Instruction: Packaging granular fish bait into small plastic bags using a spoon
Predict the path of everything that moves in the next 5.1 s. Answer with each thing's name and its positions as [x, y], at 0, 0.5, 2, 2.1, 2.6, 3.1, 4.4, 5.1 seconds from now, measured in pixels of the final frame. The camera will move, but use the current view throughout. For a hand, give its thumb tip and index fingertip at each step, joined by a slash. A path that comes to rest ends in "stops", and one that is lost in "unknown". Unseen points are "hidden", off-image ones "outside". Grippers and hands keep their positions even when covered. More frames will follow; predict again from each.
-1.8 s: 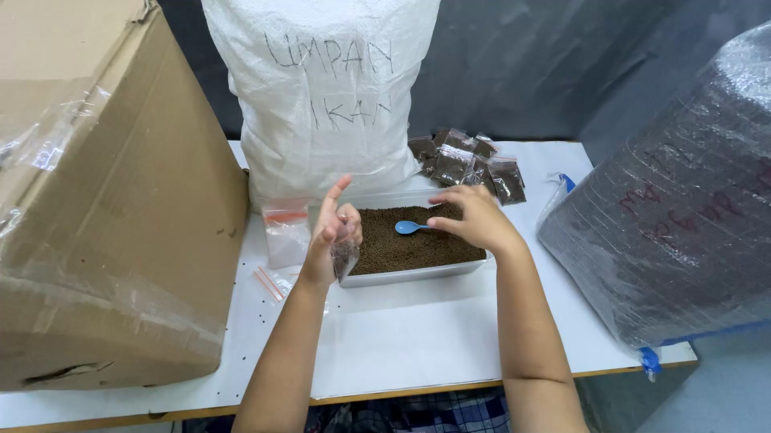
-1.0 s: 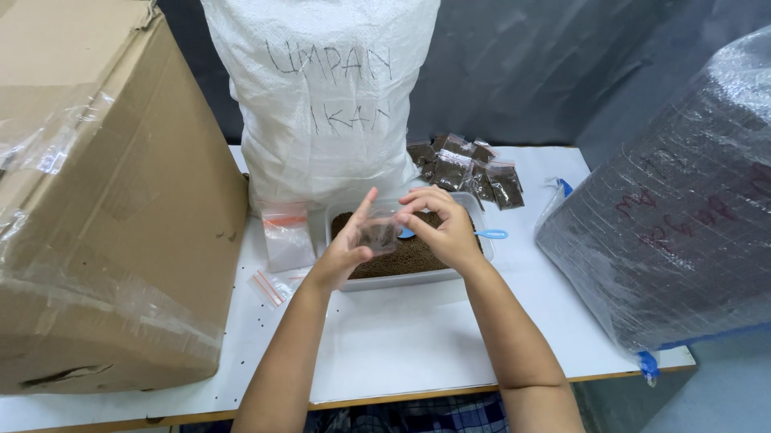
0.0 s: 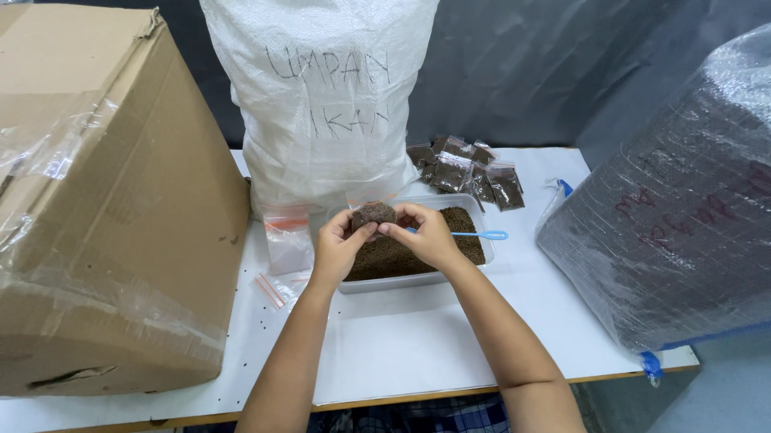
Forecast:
right hand: [376, 227]/[385, 221] [378, 220]/[382, 215] [389, 215]/[403, 177] [378, 223]/[396, 179] [380, 217]/[382, 201] [389, 227]/[422, 159] [388, 217]/[388, 208] [383, 218]/[399, 180]

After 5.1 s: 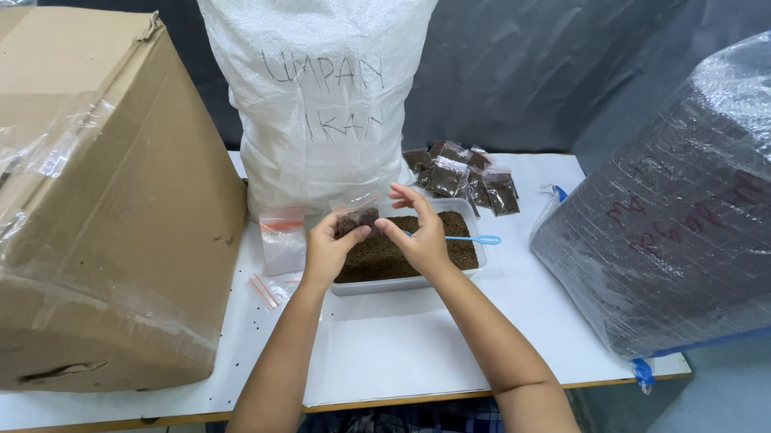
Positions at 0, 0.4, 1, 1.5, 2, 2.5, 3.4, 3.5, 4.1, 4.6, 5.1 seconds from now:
small clear zip bag of fish bait: [355, 216] [361, 214] [361, 208] [363, 214] [365, 218] [366, 216] [365, 212] [365, 212] [356, 227] [353, 232] [311, 218]
left hand: [369, 227]/[361, 214] [372, 231]/[364, 208] [365, 224]/[362, 214] [367, 222]/[362, 213] [368, 221]/[366, 212] [372, 228]/[365, 212] [369, 226]/[362, 206] [368, 226]/[362, 206] [373, 236]/[364, 212] [350, 218]/[358, 202] [323, 216]/[322, 192]
right hand: [376, 222]/[393, 185] [366, 225]/[370, 216] [363, 225]/[370, 220] [366, 225]/[370, 219] [371, 224]/[375, 223] [371, 222]/[373, 217] [370, 225]/[371, 217] [370, 225]/[370, 216] [365, 240]/[366, 236] [361, 240]/[361, 225] [371, 228]/[370, 213]

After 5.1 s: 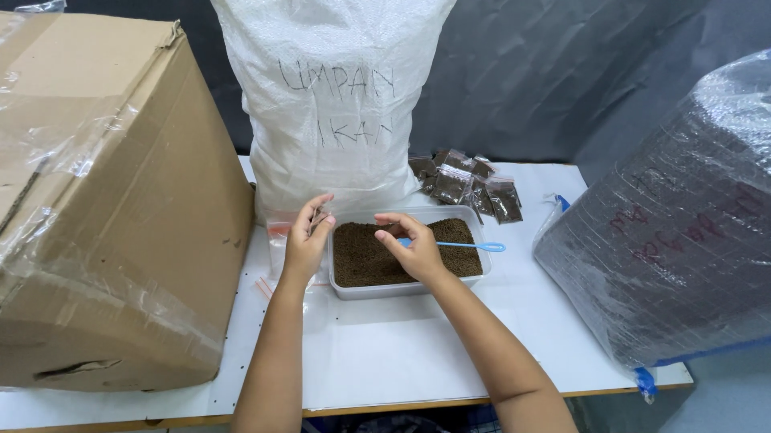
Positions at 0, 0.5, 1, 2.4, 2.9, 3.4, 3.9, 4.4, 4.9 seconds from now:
small clear zip bag of fish bait: [318, 221] [330, 225] [339, 229] [330, 225] [332, 228] [335, 229] [338, 231] [345, 234] [347, 233]
blue plastic spoon: [451, 244] [451, 244] [451, 244] [442, 241] [409, 243] [414, 235] [416, 229] [421, 213] [403, 223]
left hand: [330, 220]/[329, 196] [349, 227]/[335, 212] [361, 231]/[348, 210] [351, 223]/[336, 206] [354, 224]/[337, 206] [361, 229]/[339, 211] [364, 231]/[342, 212] [372, 238]/[349, 213] [374, 241]/[346, 205]
right hand: [377, 232]/[376, 217] [374, 236]/[371, 224] [379, 233]/[376, 228] [470, 244]/[468, 241] [432, 242]/[428, 240] [442, 234]/[439, 231] [447, 229]/[443, 226] [459, 215]/[454, 213] [441, 221]/[436, 218]

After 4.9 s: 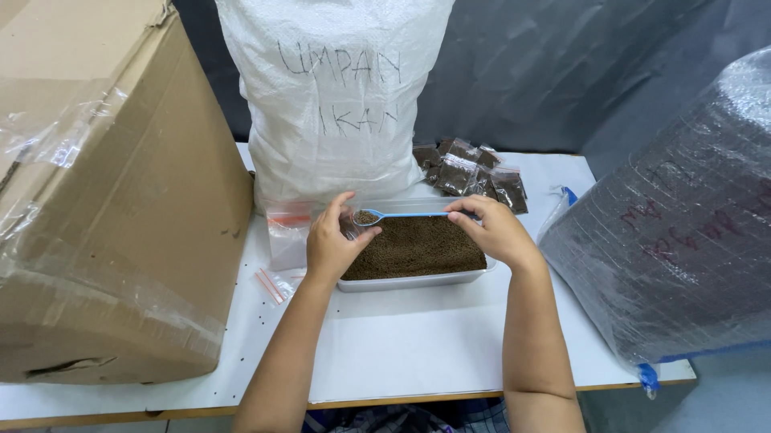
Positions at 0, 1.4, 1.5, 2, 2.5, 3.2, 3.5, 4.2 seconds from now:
small clear zip bag of fish bait: [352, 224] [333, 231] [340, 231] [369, 225] [373, 213] [380, 215] [380, 222] [377, 223]
blue plastic spoon: [412, 215] [448, 231] [455, 230] stops
left hand: [380, 232]/[351, 194] [330, 214]/[344, 193] [332, 215]/[351, 193] [374, 225]/[378, 198] [376, 223]/[371, 211] [385, 231]/[378, 208] [386, 233]/[381, 209] [381, 221]/[381, 210]
right hand: [450, 212]/[444, 209] [474, 223]/[474, 216] [443, 216]/[445, 209] [368, 247]/[371, 232] [384, 222]/[390, 208] [388, 214]/[391, 203] [403, 205]/[403, 200] [397, 209]/[399, 205]

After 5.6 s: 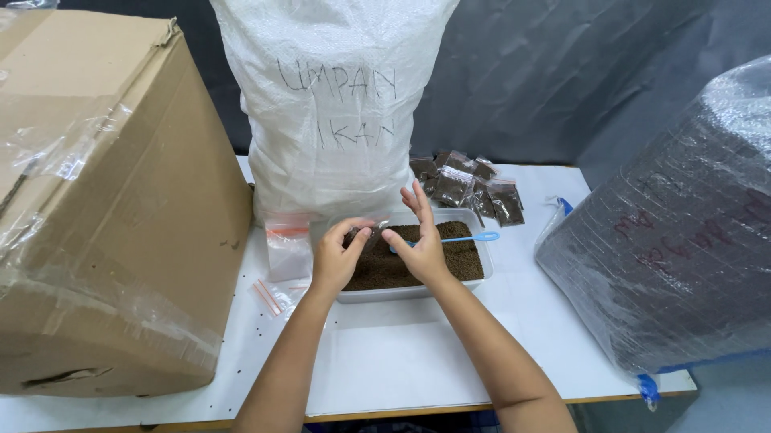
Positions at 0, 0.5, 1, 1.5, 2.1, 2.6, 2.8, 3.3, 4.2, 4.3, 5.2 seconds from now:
left hand: [368, 227]/[373, 221] [387, 246]/[375, 220] stops
right hand: [385, 231]/[418, 181] [394, 219]/[394, 220] [400, 219]/[400, 217] [400, 218]/[402, 217] [397, 222]/[400, 220] [393, 226]/[397, 223] [394, 225]/[396, 223] [389, 228]/[392, 225] stops

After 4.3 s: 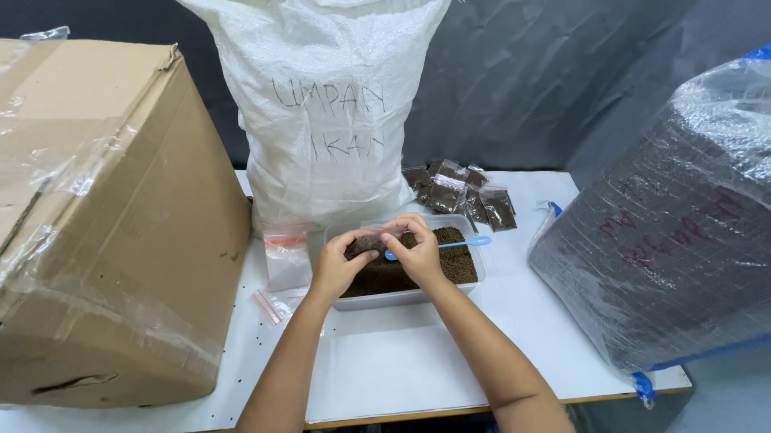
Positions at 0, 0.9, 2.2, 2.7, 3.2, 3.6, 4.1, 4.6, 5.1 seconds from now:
left hand: [383, 251]/[378, 231] [379, 253]/[377, 237] [379, 254]/[375, 234] [380, 257]/[376, 238] [373, 250]/[369, 232] [368, 243]/[358, 223] [367, 241]/[363, 228] stops
right hand: [382, 235]/[386, 228] [381, 238]/[382, 231] [383, 234]/[386, 222] [381, 238]/[383, 235] [384, 229]/[386, 218] [375, 233]/[376, 223] [375, 236]/[377, 232] [367, 241]/[373, 241] [371, 242]/[375, 237]

